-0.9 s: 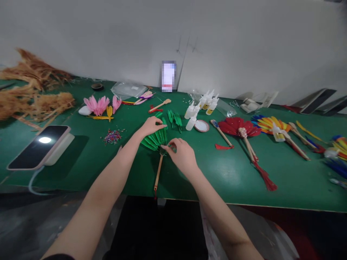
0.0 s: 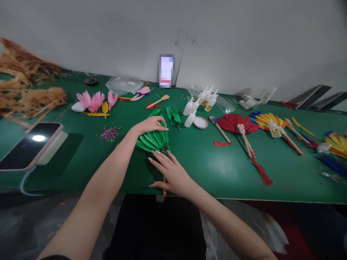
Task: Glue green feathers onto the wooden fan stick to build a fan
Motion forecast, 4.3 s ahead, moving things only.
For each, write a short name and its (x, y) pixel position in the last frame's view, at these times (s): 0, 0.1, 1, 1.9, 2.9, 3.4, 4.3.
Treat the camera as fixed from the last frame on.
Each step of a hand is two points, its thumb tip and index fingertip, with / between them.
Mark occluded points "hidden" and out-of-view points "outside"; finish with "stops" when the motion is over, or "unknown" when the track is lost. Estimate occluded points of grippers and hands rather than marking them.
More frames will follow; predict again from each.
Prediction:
long green feather: (155, 113) (155, 113) (155, 113) (153, 116) (172, 110) (166, 105) (171, 111)
green feather: hidden hidden hidden hidden (176, 113) (188, 111) (177, 114)
left hand: (169, 130)/(165, 127) (169, 131)/(165, 129) (167, 132)/(166, 129) (154, 110)/(155, 115) (175, 122)/(171, 121) (175, 114)/(173, 118) (178, 120)/(173, 125)
right hand: (150, 188)/(149, 160) (151, 189)/(150, 158) (161, 162)/(167, 141) (158, 160)/(166, 143) (167, 127)/(170, 131) (177, 121)/(177, 129) (171, 126)/(172, 135)

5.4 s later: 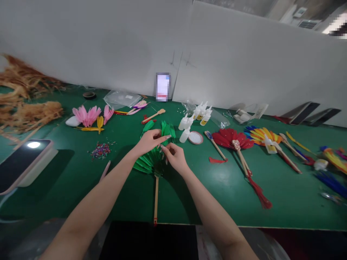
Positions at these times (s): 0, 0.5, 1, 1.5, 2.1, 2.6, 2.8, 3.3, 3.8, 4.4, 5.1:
long green feather: (164, 133) (161, 131) (156, 128) (142, 119) (144, 122) (145, 122) (145, 122) (146, 123) (146, 122) (143, 121) (146, 119)
green feather: (168, 135) (171, 133) (183, 136) (168, 130) (161, 127) (161, 127) (161, 127) (161, 127) (161, 127) hidden hidden
left hand: (171, 137)/(158, 142) (170, 135)/(161, 141) (166, 129)/(158, 139) (152, 119)/(148, 125) (151, 122)/(148, 128) (153, 124)/(149, 129) (152, 124)/(150, 128) (154, 125)/(150, 130) (155, 126)/(151, 129) (153, 121)/(149, 129) (157, 123)/(154, 130)
right hand: (162, 146)/(165, 154) (167, 142)/(167, 150) (172, 139)/(172, 146) (167, 140)/(167, 139) (146, 132)/(147, 137) (147, 137)/(147, 140) (146, 142)/(146, 140) (145, 142)/(148, 144) (153, 137)/(154, 143) (157, 132)/(157, 135) (160, 125)/(162, 132)

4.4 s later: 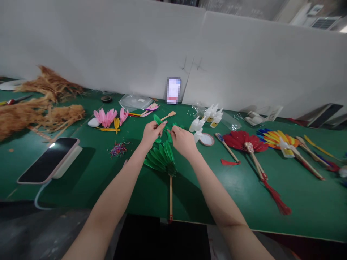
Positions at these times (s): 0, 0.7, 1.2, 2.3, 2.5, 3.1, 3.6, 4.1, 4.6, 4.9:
long green feather: (159, 121) (162, 120) (155, 118) (166, 111) (169, 103) (170, 100) (178, 102) (166, 102) (160, 107) (159, 103)
left hand: (168, 122)/(163, 129) (172, 123)/(169, 130) (167, 120)/(164, 131) (178, 119)/(173, 128) (188, 111)/(176, 129) (201, 109)/(187, 132) (193, 118)/(176, 133) (199, 109)/(182, 132) (191, 105)/(180, 131) (187, 102)/(175, 130)
right hand: (171, 132)/(171, 135) (175, 125)/(176, 132) (176, 123)/(177, 130) (177, 132)/(184, 142) (192, 126)/(195, 138) (204, 130)/(201, 135) (186, 134)/(187, 145) (204, 125)/(203, 138) (215, 123)/(211, 134) (210, 122)/(206, 130)

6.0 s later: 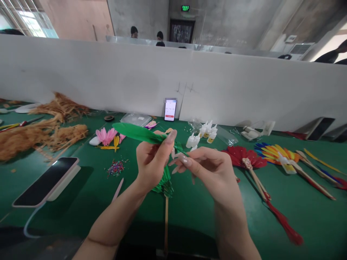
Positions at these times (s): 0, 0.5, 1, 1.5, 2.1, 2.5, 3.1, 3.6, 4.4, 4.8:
long green feather: (144, 134) (105, 114) (167, 126) (169, 126) (183, 134) (178, 130) (163, 129) (156, 130) (158, 124) (175, 127)
left hand: (173, 135)/(167, 158) (139, 117)/(135, 142) (180, 137)/(169, 156) (179, 137)/(168, 152) (189, 149)/(171, 163) (183, 142)/(173, 157) (171, 139)/(176, 154) (167, 140)/(177, 150) (171, 136)/(170, 153) (183, 144)/(172, 159)
right hand: (180, 159)/(180, 163) (198, 151)/(192, 154) (174, 161)/(174, 163) (175, 163)/(172, 168) (171, 168)/(182, 184) (181, 163)/(189, 183) (191, 154)/(189, 173) (193, 154)/(189, 164) (180, 158)/(178, 159) (180, 167)/(182, 180)

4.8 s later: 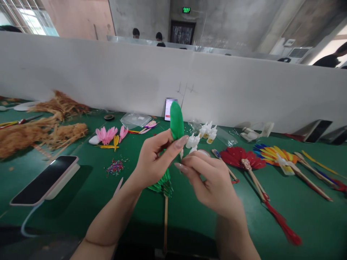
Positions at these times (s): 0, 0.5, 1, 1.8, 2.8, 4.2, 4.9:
long green feather: (177, 126) (158, 124) (154, 121) (170, 124) (168, 124) (162, 122) (165, 123)
left hand: (184, 143)/(174, 157) (168, 135)/(175, 149) (163, 129)/(166, 144) (178, 142)/(172, 159) (177, 135)/(167, 154) (171, 138)/(173, 152) (172, 134)/(176, 148)
right hand: (181, 166)/(183, 179) (193, 156)/(193, 172) (193, 156)/(188, 160) (181, 171)/(183, 169) (182, 158)/(179, 170) (177, 165)/(179, 172) (186, 161)/(187, 175)

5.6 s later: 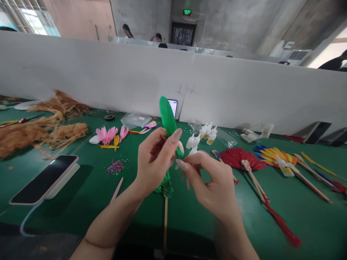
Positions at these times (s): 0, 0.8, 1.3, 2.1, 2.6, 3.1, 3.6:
long green feather: (169, 121) (179, 125) (181, 128) (180, 132) (176, 127) (181, 127) (175, 127)
left hand: (179, 135)/(177, 149) (186, 135)/(181, 147) (188, 137)/(183, 153) (190, 135)/(183, 155) (184, 137)/(175, 156) (189, 140)/(180, 157) (185, 136)/(179, 156)
right hand: (181, 164)/(183, 172) (182, 158)/(179, 162) (188, 157)/(189, 173) (198, 159)/(194, 167) (193, 159)/(188, 162) (191, 158)/(189, 165) (206, 154)/(201, 159)

